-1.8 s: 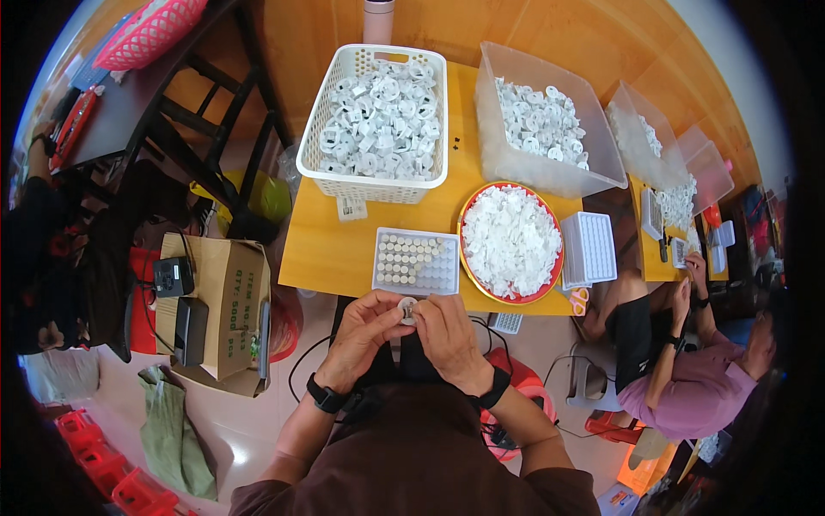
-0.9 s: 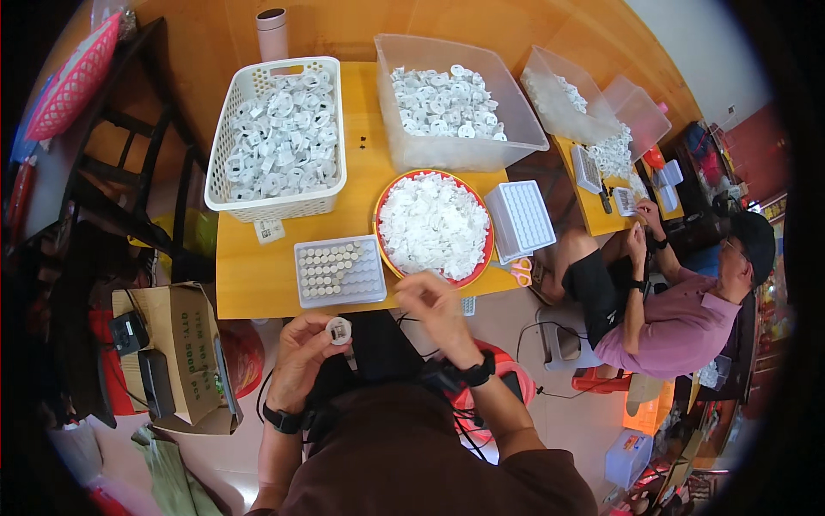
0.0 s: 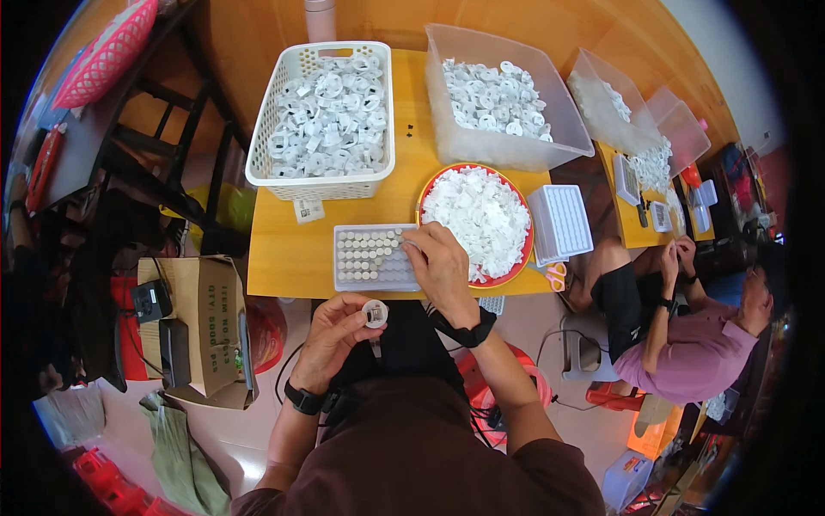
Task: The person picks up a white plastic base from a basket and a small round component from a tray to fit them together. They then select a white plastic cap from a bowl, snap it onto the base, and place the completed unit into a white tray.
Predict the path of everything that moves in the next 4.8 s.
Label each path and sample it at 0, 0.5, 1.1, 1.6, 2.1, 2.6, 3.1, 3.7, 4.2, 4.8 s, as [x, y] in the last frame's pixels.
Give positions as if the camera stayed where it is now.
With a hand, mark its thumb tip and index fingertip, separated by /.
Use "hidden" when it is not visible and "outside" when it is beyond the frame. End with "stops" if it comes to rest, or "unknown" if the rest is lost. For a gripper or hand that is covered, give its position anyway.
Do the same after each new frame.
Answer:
round white plastic base: [374, 313] [377, 312] [397, 306] [403, 308] [402, 311] [407, 313] [409, 315] stops
small round button battery: [402, 241] [401, 244] [399, 307] [404, 308] [406, 311] [407, 314] [409, 316] [408, 317] hidden hidden
left hand: [361, 314]/[370, 304] [366, 311]/[374, 301] [388, 306]/[393, 297] [395, 308]/[400, 299] [394, 309]/[399, 301] [398, 312]/[403, 304] [399, 314]/[404, 305] [402, 315]/[408, 306] [402, 317]/[410, 309] [409, 321]/[414, 308]
right hand: [409, 248]/[409, 239] [411, 253]/[410, 246] [409, 310]/[407, 305] [417, 307]/[417, 298] [414, 318]/[410, 309] [422, 326]/[413, 312] [419, 319]/[419, 309] stops

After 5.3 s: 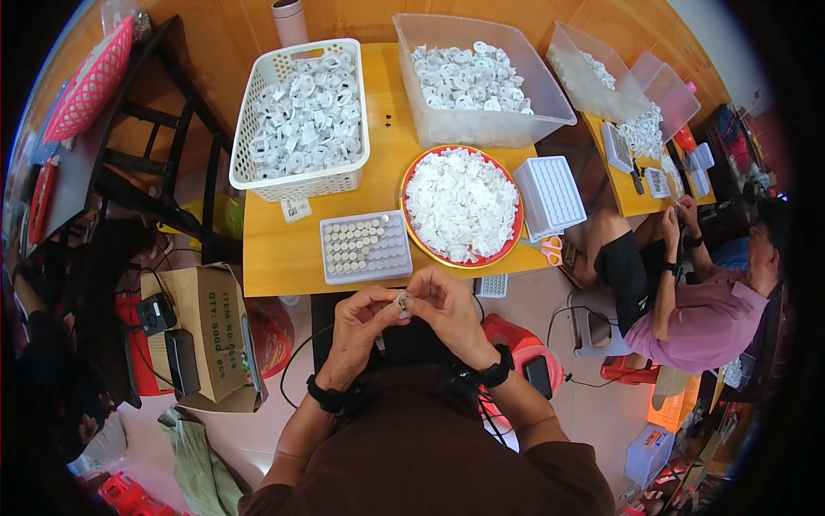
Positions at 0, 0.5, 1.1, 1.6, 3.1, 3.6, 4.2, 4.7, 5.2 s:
round white plastic base: [404, 303] [396, 302] [391, 297] [394, 301] stops
small white plastic cap: hidden hidden hidden [486, 187] [437, 260] [393, 301] stops
left hand: [397, 308]/[402, 296] [385, 299]/[395, 292] [379, 292]/[387, 288] [381, 297]/[389, 291] [374, 301]/[382, 291] [370, 302]/[381, 290] [372, 303]/[383, 291] stops
right hand: [406, 299]/[411, 293] [398, 299]/[403, 287] [491, 187]/[490, 178] [487, 188]/[484, 188] [445, 257]/[437, 246] [401, 302]/[397, 289] [395, 307]/[392, 296] stops

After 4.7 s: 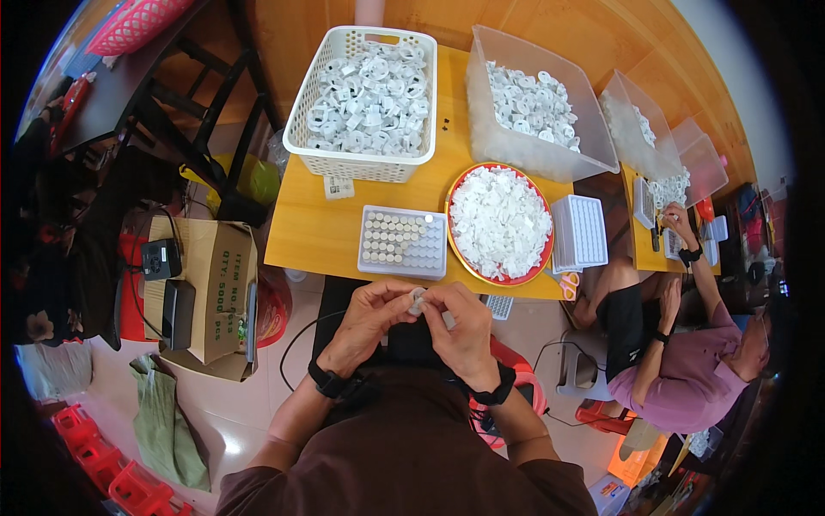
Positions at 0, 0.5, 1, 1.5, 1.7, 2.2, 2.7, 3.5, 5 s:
left hand: [408, 299]/[418, 289] [407, 300]/[419, 291] [409, 300]/[421, 290] [417, 303]/[426, 291] [419, 298]/[424, 288] [421, 299]/[424, 295] [418, 299]/[425, 287] [415, 320]/[426, 303] [382, 274]/[383, 263]
right hand: [425, 307]/[426, 299] [426, 309]/[426, 296] [429, 306]/[429, 297] [430, 309]/[429, 297] [429, 307]/[427, 293] [428, 301]/[432, 295] [437, 295]/[438, 289] [436, 305]/[434, 295] [542, 150]/[541, 140]

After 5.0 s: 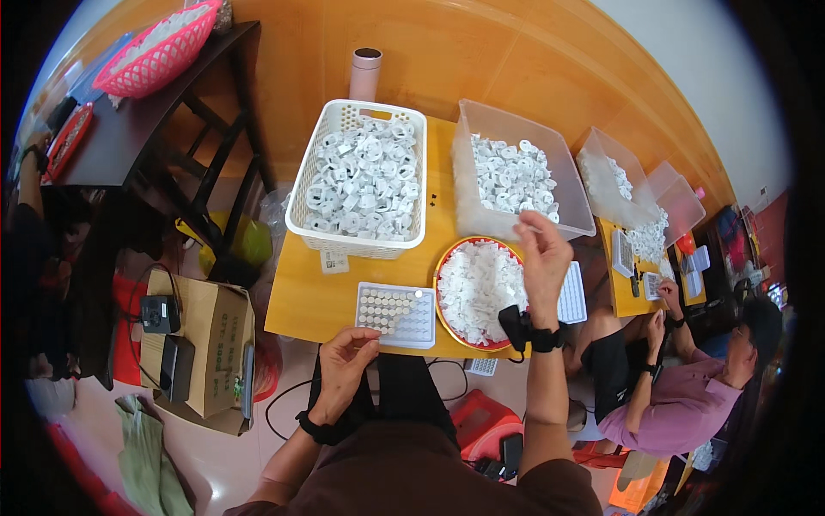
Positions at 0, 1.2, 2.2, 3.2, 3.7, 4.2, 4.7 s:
round white plastic base: hidden [410, 212] [385, 369] [387, 354] [391, 359] [386, 358] [379, 358]
small round button battery: [419, 293] [419, 293] [419, 293] [388, 355] [391, 361] hidden hidden
left hand: [377, 345]/[378, 334] [367, 352]/[371, 347] [376, 360]/[391, 356] [377, 349]/[389, 340] [381, 355]/[390, 346] [376, 353]/[385, 345] [366, 353]/[377, 346]
right hand: [523, 227]/[522, 218] [418, 208]/[419, 203] [431, 307]/[431, 298] [401, 354]/[399, 343] [401, 362]/[404, 353] [418, 353]/[418, 341] [418, 307]/[421, 302]

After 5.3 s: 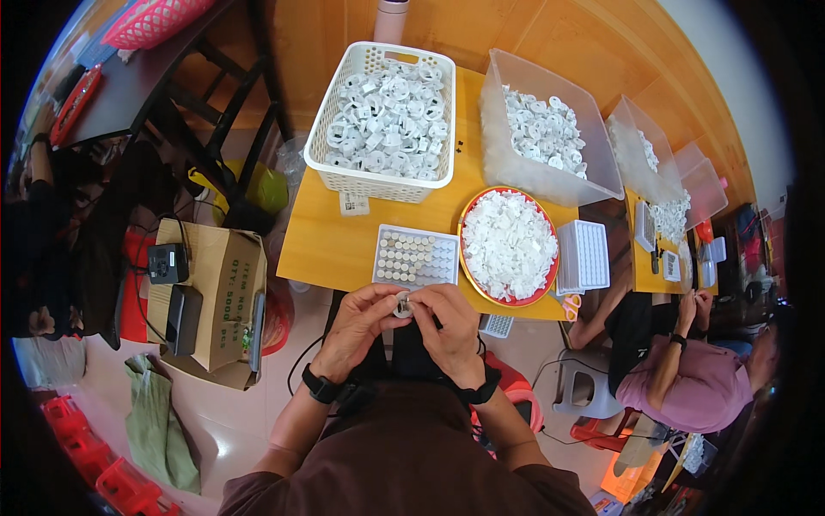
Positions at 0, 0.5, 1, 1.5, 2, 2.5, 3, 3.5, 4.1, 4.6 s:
round white plastic base: [402, 304] [402, 305] [410, 306] [415, 314] [417, 310] [415, 313] [415, 315] stops
small white plastic cap: hidden hidden hidden hidden hidden [515, 287] [530, 285] [516, 288] [467, 312] [423, 319]
left hand: [392, 298]/[403, 290] [395, 299]/[404, 292] [403, 297]/[413, 292] [411, 308]/[422, 304] [407, 298]/[419, 299] [406, 303]/[416, 302] unknown
right hand: [415, 306]/[416, 295] [414, 310]/[414, 298] [420, 307]/[420, 299] [418, 311]/[426, 305] [510, 297]/[516, 290] [511, 295]/[524, 282] [542, 288]/[530, 271] [517, 295]/[515, 276] [470, 314]/[468, 297] [434, 321]/[431, 308]

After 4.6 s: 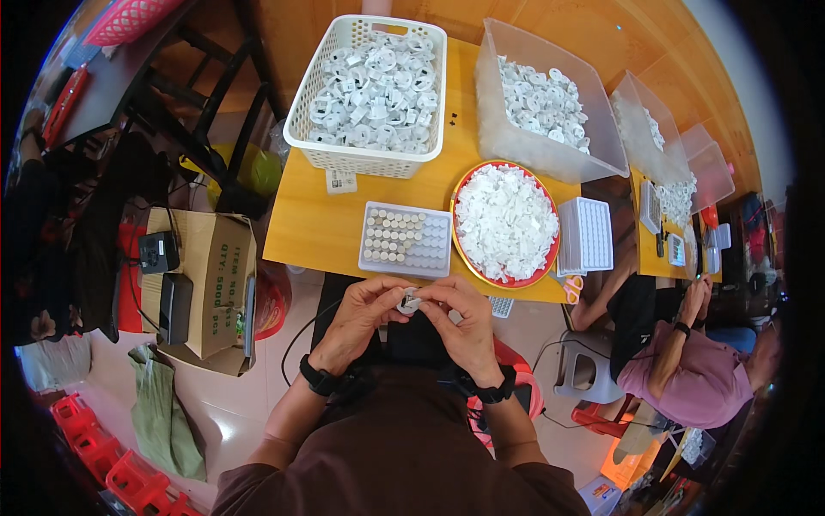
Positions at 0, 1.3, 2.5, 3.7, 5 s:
small white plastic cap: [412, 302] [418, 302] [430, 300] [440, 292] hidden
left hand: [399, 291]/[412, 286] [415, 302]/[424, 291] [409, 298]/[423, 288] [409, 292]/[424, 280] [419, 306]/[429, 291]
right hand: [425, 305]/[421, 290] [427, 306]/[425, 296] [432, 307]/[429, 291] [442, 298]/[442, 287] [429, 308]/[426, 294]

